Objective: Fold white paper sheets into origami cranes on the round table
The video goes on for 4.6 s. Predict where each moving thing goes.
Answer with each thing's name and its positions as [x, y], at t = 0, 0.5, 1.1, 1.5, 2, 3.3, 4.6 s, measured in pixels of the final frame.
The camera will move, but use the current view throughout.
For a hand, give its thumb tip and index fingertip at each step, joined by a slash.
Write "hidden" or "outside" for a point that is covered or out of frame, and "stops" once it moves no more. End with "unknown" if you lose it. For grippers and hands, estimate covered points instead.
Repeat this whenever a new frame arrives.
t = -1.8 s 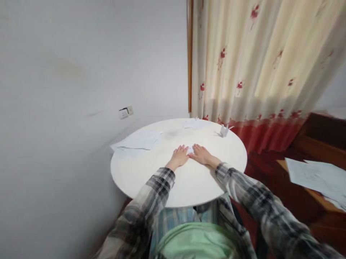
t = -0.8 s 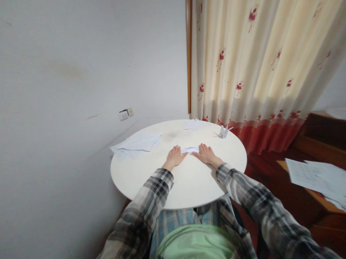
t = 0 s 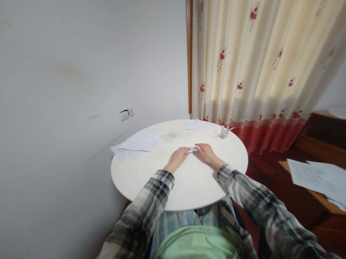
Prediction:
left hand: [189, 153]/[191, 150] [191, 154]/[193, 154] [190, 152]/[191, 155] [190, 152]/[191, 153] [192, 154]/[190, 154] [189, 154]/[188, 151] [187, 145]/[185, 142]
right hand: [196, 148]/[194, 146] [194, 152]/[191, 151] [193, 154]/[191, 154] [195, 152]/[193, 153] [195, 153]/[192, 155] [192, 155]/[193, 151] [190, 144]/[195, 138]

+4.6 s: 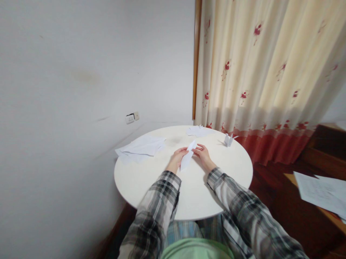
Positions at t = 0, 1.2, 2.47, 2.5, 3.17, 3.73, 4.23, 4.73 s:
right hand: [193, 150]/[198, 145] [193, 150]/[192, 148] [191, 149]/[192, 151] [191, 149]/[192, 151] [191, 150]/[195, 149] [190, 150]/[194, 148] [189, 149]/[190, 150] [193, 148]/[194, 148]

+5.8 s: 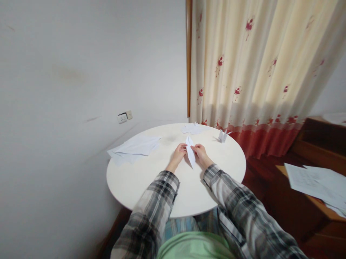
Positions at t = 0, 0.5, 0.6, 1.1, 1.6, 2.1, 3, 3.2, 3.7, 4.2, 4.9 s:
partly folded white paper crane: [190, 152] [189, 153] [189, 153] [187, 152] [189, 145] [187, 142] [189, 141] [189, 141] [189, 142] [186, 142] [187, 144]
left hand: [186, 153]/[187, 146] [188, 150]/[186, 148] [188, 148]/[187, 150] [184, 149]/[182, 148] [185, 146]/[186, 145] [186, 145]/[185, 148] [189, 150]/[183, 142] [189, 150]/[185, 141] [186, 148]/[184, 142] [187, 146]/[185, 143] [188, 149]/[187, 148]
right hand: [191, 147]/[195, 148] [189, 148]/[194, 149] [189, 148]/[194, 148] [190, 149]/[191, 148] [189, 148]/[188, 146] [188, 146]/[189, 149] [190, 147]/[192, 148] [190, 147]/[192, 148] [191, 147]/[192, 148] [188, 148]/[191, 147] [188, 148]/[189, 150]

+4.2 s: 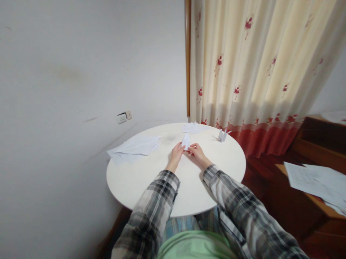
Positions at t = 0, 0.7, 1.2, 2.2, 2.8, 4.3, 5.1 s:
left hand: [186, 146]/[185, 143] [188, 148]/[187, 148] [188, 147]/[188, 148] [184, 145]/[183, 149] [188, 145]/[186, 154] [185, 144]/[184, 152] [184, 145]/[182, 146]

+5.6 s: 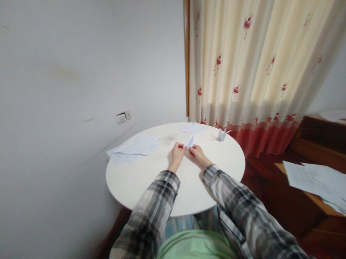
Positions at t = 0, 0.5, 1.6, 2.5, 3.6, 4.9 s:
right hand: [188, 149]/[190, 151] [190, 148]/[191, 150] [186, 149]/[188, 148] [187, 149]/[189, 149] [190, 143]/[192, 143] [190, 144]/[192, 144]

